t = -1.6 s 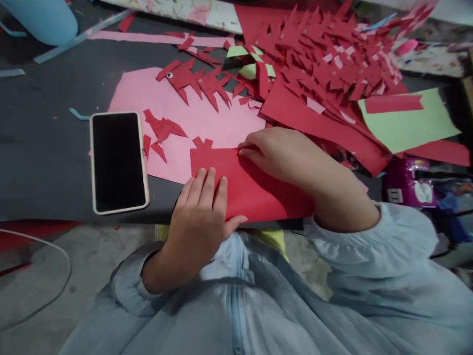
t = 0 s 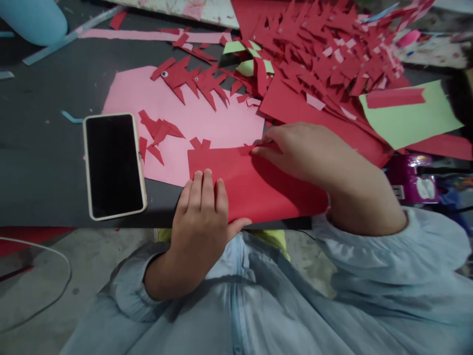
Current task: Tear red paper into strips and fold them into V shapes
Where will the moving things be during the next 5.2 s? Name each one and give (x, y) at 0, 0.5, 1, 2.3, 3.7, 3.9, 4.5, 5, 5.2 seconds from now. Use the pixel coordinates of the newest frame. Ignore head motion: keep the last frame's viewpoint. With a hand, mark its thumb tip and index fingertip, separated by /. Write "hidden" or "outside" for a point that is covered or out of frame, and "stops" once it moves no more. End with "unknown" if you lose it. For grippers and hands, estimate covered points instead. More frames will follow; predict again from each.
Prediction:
red paper sheet: (253, 184) (252, 183) (252, 181) (249, 184) (239, 186) (240, 186) (244, 186) (252, 183) (251, 182)
left hand: (242, 217)/(223, 182) (258, 212)/(222, 175) (248, 195)/(220, 168) (225, 196)/(222, 175) (211, 222)/(213, 187) (221, 221)/(217, 192) (212, 222)/(215, 187) (207, 223)/(216, 182) (207, 223)/(215, 181)
right hand: (258, 149)/(265, 151) (275, 151)/(283, 155) (277, 154)/(281, 157) (274, 156)/(267, 156) (239, 213)/(254, 173) (237, 218)/(252, 178) (248, 217)/(248, 175) (278, 210)/(263, 176) (280, 206)/(268, 177)

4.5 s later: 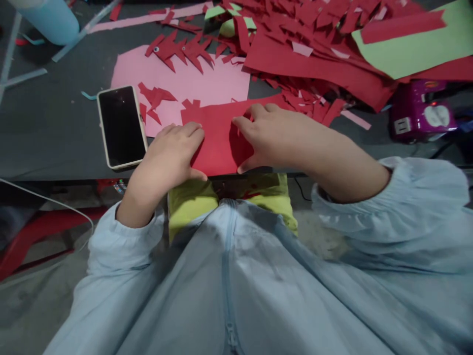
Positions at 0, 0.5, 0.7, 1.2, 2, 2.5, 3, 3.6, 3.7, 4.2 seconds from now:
red paper sheet: (231, 137) (238, 134) (237, 133) (239, 135) (232, 130) (241, 121) (308, 125) (317, 134) (304, 146) (290, 171)
left hand: (205, 172)/(205, 140) (201, 173)/(205, 137) (201, 173)/(204, 136) (215, 158)/(208, 131) (242, 161)/(247, 143) (240, 159)/(243, 152) (263, 162)/(255, 140) (267, 169)/(255, 178) (275, 162)/(262, 172) (291, 132)/(272, 145)
right hand: (238, 167)/(236, 129) (267, 159)/(250, 129) (267, 153)/(255, 130) (277, 154)/(260, 126) (285, 145)/(274, 128) (281, 176)/(273, 183) unknown

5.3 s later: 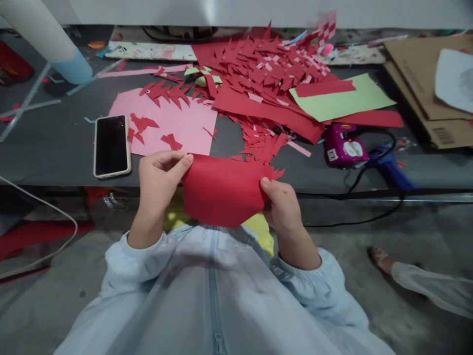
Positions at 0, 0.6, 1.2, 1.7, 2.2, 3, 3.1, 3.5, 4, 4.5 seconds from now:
red paper sheet: (226, 189) (224, 195) (217, 200) (200, 195) (194, 190) (211, 198) (206, 196) (205, 189) (228, 207) (205, 204)
left hand: (191, 158)/(192, 159) (207, 183)/(205, 161) (215, 182)/(216, 188) (175, 163)/(170, 165) (164, 159)/(159, 158) (204, 177)/(200, 183) (188, 170)/(183, 174) (172, 165)/(167, 165) (231, 190)/(232, 197) (185, 177)/(182, 180)
right hand: (262, 180)/(266, 201) (237, 181)/(241, 194) (219, 187)/(215, 193) (238, 190)/(234, 199) (247, 198)/(245, 204) (243, 194)/(238, 200) (250, 194)/(247, 199) (259, 193)/(259, 198) (234, 193)/(233, 199) (250, 200)/(251, 205)

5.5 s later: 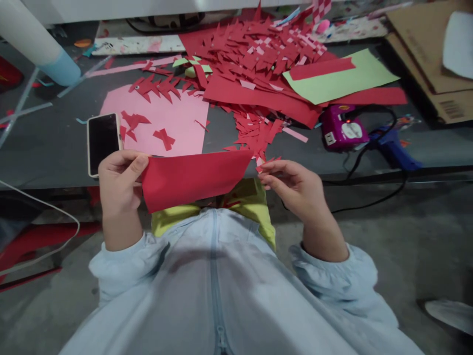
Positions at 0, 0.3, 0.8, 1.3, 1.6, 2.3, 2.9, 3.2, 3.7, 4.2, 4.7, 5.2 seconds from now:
red paper sheet: (194, 178) (196, 176) (196, 175) (203, 180) (214, 192) (219, 173) (224, 169) (223, 154) (215, 158) (201, 174) (191, 188) (193, 216)
left hand: (151, 158)/(144, 159) (147, 152)/(139, 160) (144, 152)/(136, 157) (151, 153)/(146, 159) (156, 155)/(159, 161) (176, 166)/(171, 174) (186, 167)/(182, 170) (187, 169)/(185, 174) (200, 184)/(193, 174) (191, 184)/(181, 184) (145, 191)/(141, 197) (139, 207)/(134, 213)
right hand: (261, 178)/(261, 171) (248, 177)/(246, 167) (246, 174)/(241, 167) (261, 178)/(248, 164) (266, 171)/(256, 171) (274, 150)/(289, 142) (215, 193)/(216, 152) (206, 194)/(211, 143) (198, 191)/(197, 147) (204, 187)/(190, 170) (223, 190)/(215, 160) (229, 206)/(227, 180)

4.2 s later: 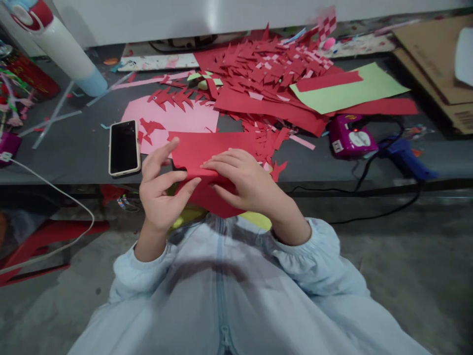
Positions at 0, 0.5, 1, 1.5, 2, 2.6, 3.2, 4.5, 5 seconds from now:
red paper sheet: (211, 173) (203, 182) (204, 206) (214, 202) (224, 218) (222, 217) (204, 197) (210, 205) (199, 196)
left hand: (202, 181)/(193, 181) (165, 181)/(161, 185) (160, 193)/(156, 197) (178, 182)/(173, 188) (202, 185)/(199, 188) (208, 185)/(206, 186) (176, 170)/(174, 169) (208, 184)/(205, 187) (167, 167)/(161, 171)
right hand: (213, 185)/(201, 170) (231, 187)/(225, 160) (236, 201)/(235, 178) (236, 190)/(238, 194) (213, 185)/(210, 186) (213, 184)/(210, 187) (228, 181)/(228, 185) (211, 186)/(211, 191) (244, 185)/(247, 191)

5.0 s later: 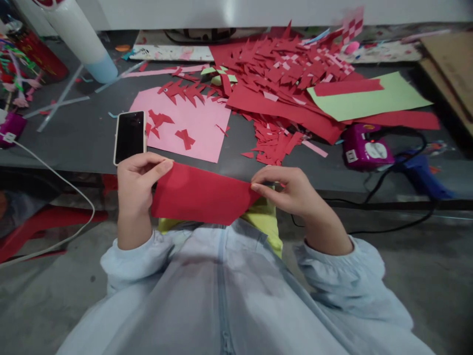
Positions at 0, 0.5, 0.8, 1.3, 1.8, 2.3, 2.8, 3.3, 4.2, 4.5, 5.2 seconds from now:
red paper sheet: (205, 194) (210, 190) (212, 177) (214, 179) (208, 179) (204, 192) (218, 218) (244, 209) (223, 176) (222, 170) (223, 168)
left hand: (175, 161)/(168, 165) (173, 157)/(165, 153) (176, 158)/(172, 150) (178, 153)/(174, 140) (175, 152)/(170, 149) (178, 152)/(174, 152) (227, 182)/(221, 180) (243, 168)/(226, 176) (201, 141)/(198, 143) (208, 160)/(207, 145) (212, 158)/(213, 137)
right hand: (253, 186)/(255, 193) (268, 181)/(272, 190) (268, 184)/(272, 193) (265, 192)/(267, 202) (257, 194)/(260, 202) (265, 201)/(260, 212) (235, 180)/(225, 168) (237, 166)/(239, 171) (236, 137)/(236, 129) (234, 133)/(231, 128) (255, 130)/(260, 126)

